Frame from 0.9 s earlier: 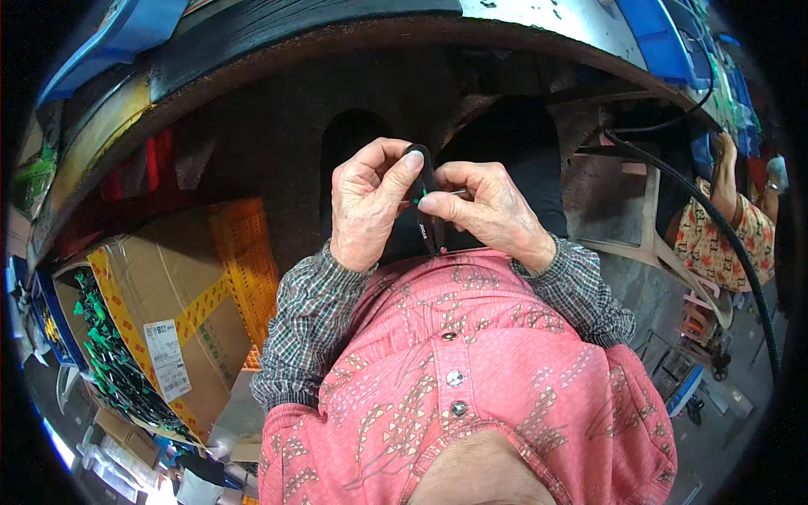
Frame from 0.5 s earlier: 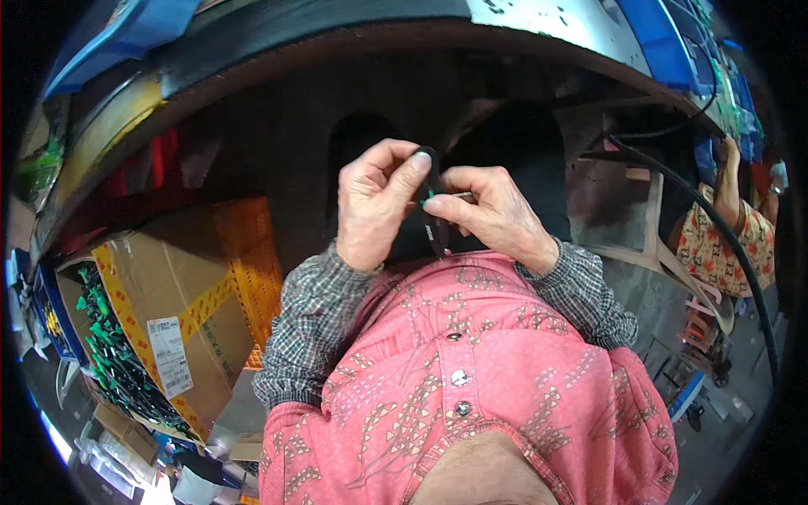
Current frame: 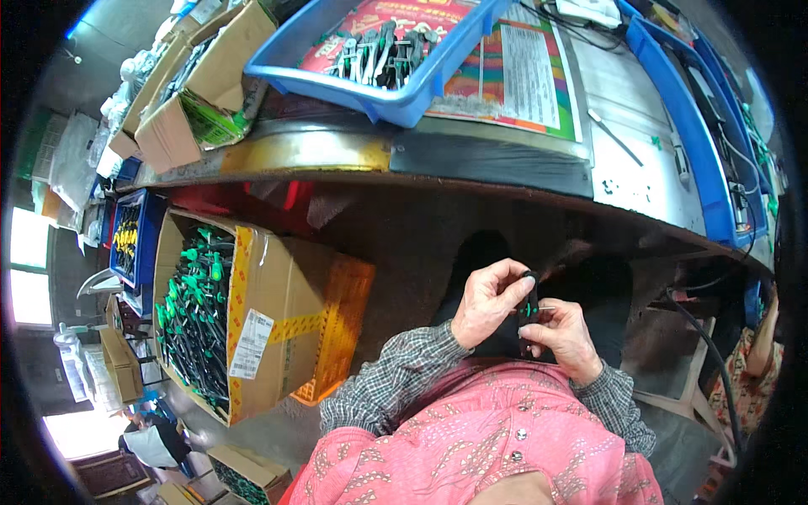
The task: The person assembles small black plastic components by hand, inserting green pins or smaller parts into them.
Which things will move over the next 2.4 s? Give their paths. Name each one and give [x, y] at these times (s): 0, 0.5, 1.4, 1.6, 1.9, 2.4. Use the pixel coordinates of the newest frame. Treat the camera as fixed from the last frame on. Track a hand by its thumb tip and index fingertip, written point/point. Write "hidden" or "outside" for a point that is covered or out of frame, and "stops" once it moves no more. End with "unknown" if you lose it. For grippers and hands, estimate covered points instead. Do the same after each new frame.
black plastic spring clamp with green insert and metal pin: [529, 312] [549, 282] [467, 41] [424, 16] [394, 30] hidden
left hand: [530, 281]/[532, 277] [383, 149]/[371, 135] [348, 73]/[331, 78] [343, 72]/[331, 79] [346, 74]/[329, 83] [325, 132]/[316, 81]
right hand: [523, 330]/[526, 324] [546, 302]/[550, 291] [468, 58]/[463, 67] [417, 27]/[423, 38] [379, 31]/[389, 41] [393, 76]/[402, 48]

